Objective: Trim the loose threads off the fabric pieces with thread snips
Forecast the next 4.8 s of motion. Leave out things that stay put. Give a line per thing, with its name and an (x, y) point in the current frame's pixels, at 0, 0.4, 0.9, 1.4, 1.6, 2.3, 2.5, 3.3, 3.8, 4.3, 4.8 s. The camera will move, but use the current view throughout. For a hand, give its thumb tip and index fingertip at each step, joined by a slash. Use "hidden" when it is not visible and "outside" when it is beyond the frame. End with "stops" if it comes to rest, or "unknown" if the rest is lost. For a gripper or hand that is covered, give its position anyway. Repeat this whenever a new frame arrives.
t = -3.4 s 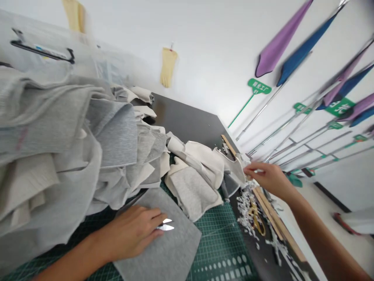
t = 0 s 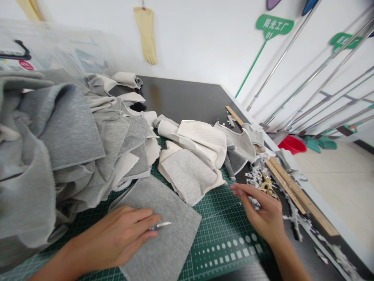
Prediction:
thread snips: (158, 226) (157, 222) (156, 224) (156, 220) (157, 215) (156, 218) (156, 218) (156, 216) (159, 236) (156, 232) (141, 198)
left hand: (152, 234)/(164, 223) (151, 231)/(163, 219) (150, 229)/(161, 220) (152, 227)/(162, 213) (150, 223)/(161, 216) (151, 225)/(161, 216) (152, 226)/(162, 213) (152, 226)/(161, 215) (151, 239)/(163, 232) (150, 235)/(163, 222) (150, 198)/(156, 187)
right hand: (240, 191)/(233, 187) (239, 191)/(233, 186) (235, 194)/(228, 189) (235, 194)/(229, 189) (236, 194)/(229, 188) (236, 193)/(230, 186) (236, 193)/(231, 185) (237, 192)/(232, 183) (237, 192)/(232, 183) (238, 192)/(234, 182) (172, 235)/(171, 203)

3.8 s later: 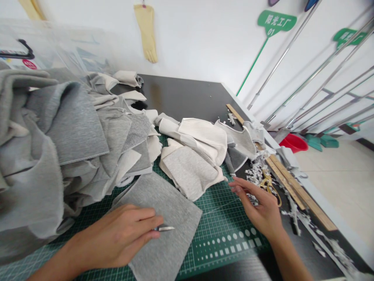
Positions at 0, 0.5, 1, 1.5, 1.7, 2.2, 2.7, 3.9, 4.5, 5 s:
thread snips: (161, 229) (158, 225) (144, 193) (150, 190) (144, 169) (144, 167) (154, 179) (153, 183) (152, 182) (149, 185)
gray square fabric piece: (161, 226) (161, 226) (161, 226) (161, 226) (166, 216) (165, 216) hidden outside stops
light gray folded fabric piece: (191, 172) (191, 172) (191, 172) (191, 172) (191, 172) (191, 172) (191, 172) (188, 175) (201, 221) (213, 264)
cream fabric piece: (169, 151) (169, 151) (169, 151) (169, 151) (169, 151) (169, 151) (169, 151) (169, 151) (172, 176) (179, 179)
left hand: (154, 231)/(165, 225) (153, 227)/(165, 216) (153, 193)/(159, 183) (156, 194)/(158, 183) (148, 180)/(149, 169) (147, 177)/(146, 164) (156, 186)/(156, 180) (154, 185)/(159, 176) (153, 184)/(158, 174) (155, 186)/(159, 175)
right hand: (237, 189)/(233, 179) (239, 189)/(235, 179) (174, 229)/(173, 198) (163, 214)/(158, 197) (146, 199)/(148, 182) (154, 203)/(155, 176) unknown

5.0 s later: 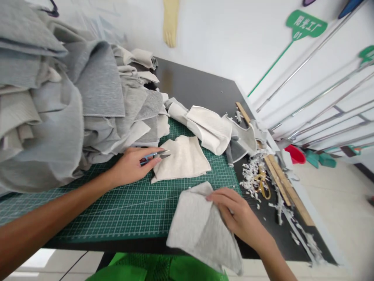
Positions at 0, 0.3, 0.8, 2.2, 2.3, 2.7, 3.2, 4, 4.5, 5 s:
thread snips: (155, 156) (160, 162) (186, 206) (181, 205) (181, 204) (181, 202) (182, 205) (182, 204) (185, 200) (185, 198)
light gray folded fabric piece: (203, 228) (192, 206) (202, 214) (201, 207) stops
cream fabric piece: (182, 158) (182, 158) (182, 158) (181, 153) (176, 154) (170, 148) (176, 147) (176, 147) (174, 147) (179, 146)
long white ribbed fabric piece: (209, 129) (209, 129) (209, 129) (209, 129) (209, 129) (209, 129) (211, 127) (213, 120) stops
left hand: (161, 158)/(165, 150) (165, 167)/(172, 157) (183, 208)/(199, 203) (180, 209)/(178, 207) (181, 208)/(180, 204) (181, 209)/(182, 200) (182, 212)/(184, 203) (181, 209)/(178, 204) (183, 206)/(183, 201) (183, 205)/(184, 197)
right hand: (220, 202)/(207, 201) (211, 188)/(199, 183) (210, 194)/(206, 182) (189, 174)/(185, 151) (175, 167)/(174, 146) (170, 147)/(171, 132) (186, 143)/(186, 130) (197, 136)/(192, 128) (180, 161)/(178, 143) (199, 157)/(192, 144)

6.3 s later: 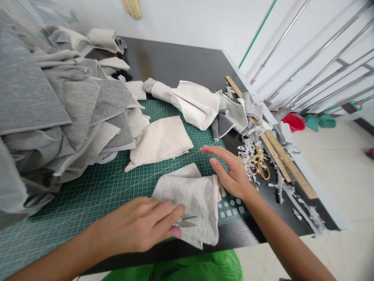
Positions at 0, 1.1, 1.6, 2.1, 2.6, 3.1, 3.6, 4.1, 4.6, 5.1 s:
thread snips: (181, 222) (174, 207) (183, 222) (177, 211) (158, 177) (145, 172) (142, 178) (145, 181) (134, 175) (135, 161)
light gray folded fabric piece: (190, 203) (190, 203) (190, 203) (190, 203) (177, 210) (194, 202) (193, 133) (213, 164) (215, 175) (215, 175)
cream fabric piece: (162, 141) (162, 141) (162, 141) (162, 141) (162, 141) (162, 141) (162, 141) (162, 141) (160, 139) (163, 154)
left hand: (179, 232)/(185, 213) (169, 215)/(174, 201) (178, 229)/(184, 211) (175, 224)/(178, 210) (157, 185)/(160, 173) (146, 177)/(149, 167) (141, 184)/(146, 174) (144, 185)/(148, 178) (134, 180)/(141, 172) (133, 166)/(141, 157)
right hand: (211, 161)/(202, 150) (215, 160)/(206, 148) (216, 159)/(208, 146) (216, 159)/(208, 145) (183, 229)/(182, 171) (201, 187)/(192, 183) (179, 123)/(172, 118) (200, 151)/(195, 153) (154, 163)/(144, 138) (164, 174)/(152, 170)

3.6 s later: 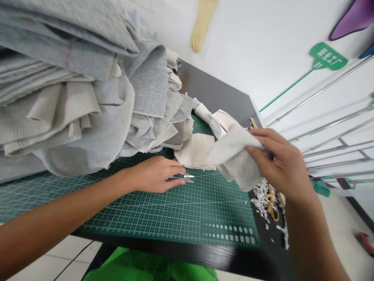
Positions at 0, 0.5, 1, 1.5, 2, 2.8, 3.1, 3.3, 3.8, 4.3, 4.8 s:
thread snips: (183, 178) (183, 181) (180, 173) (186, 162) (191, 160) (198, 162) (188, 159) (183, 157) (164, 161) (161, 164) (162, 165)
light gray folded fabric piece: (238, 158) (233, 189) (231, 199) stops
cream fabric piece: (198, 151) (198, 151) (197, 150) (196, 164) (196, 163) (196, 163) (196, 163) (196, 163) (203, 156) (202, 147) (201, 157)
left hand: (184, 182)/(185, 176) (184, 184)/(184, 179) (182, 177)/(183, 172) (186, 166)/(188, 160) (193, 164)/(188, 160) (200, 167)/(193, 163) (188, 166)/(184, 158) (186, 164)/(182, 158) (165, 170)/(166, 158) (162, 170)/(163, 160) (162, 172)/(165, 161)
right hand: (248, 150)/(240, 145) (236, 174)/(228, 173) (189, 169)/(189, 145) (197, 181)/(186, 174) (196, 186)/(188, 175) (196, 187)/(190, 175) (196, 186)/(189, 175) (196, 187)/(188, 176) (192, 173)/(186, 158) (192, 161)/(191, 142) (225, 190)/(216, 182)

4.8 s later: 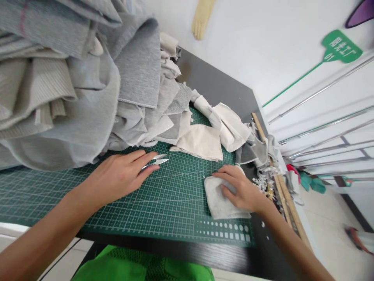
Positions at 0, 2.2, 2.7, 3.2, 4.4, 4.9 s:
light gray folded fabric piece: (226, 195) (200, 136) stops
right hand: (223, 187)/(213, 178) (249, 204)/(255, 185) (244, 210)/(251, 191) (262, 197)/(267, 177) (234, 126)/(231, 126) unknown

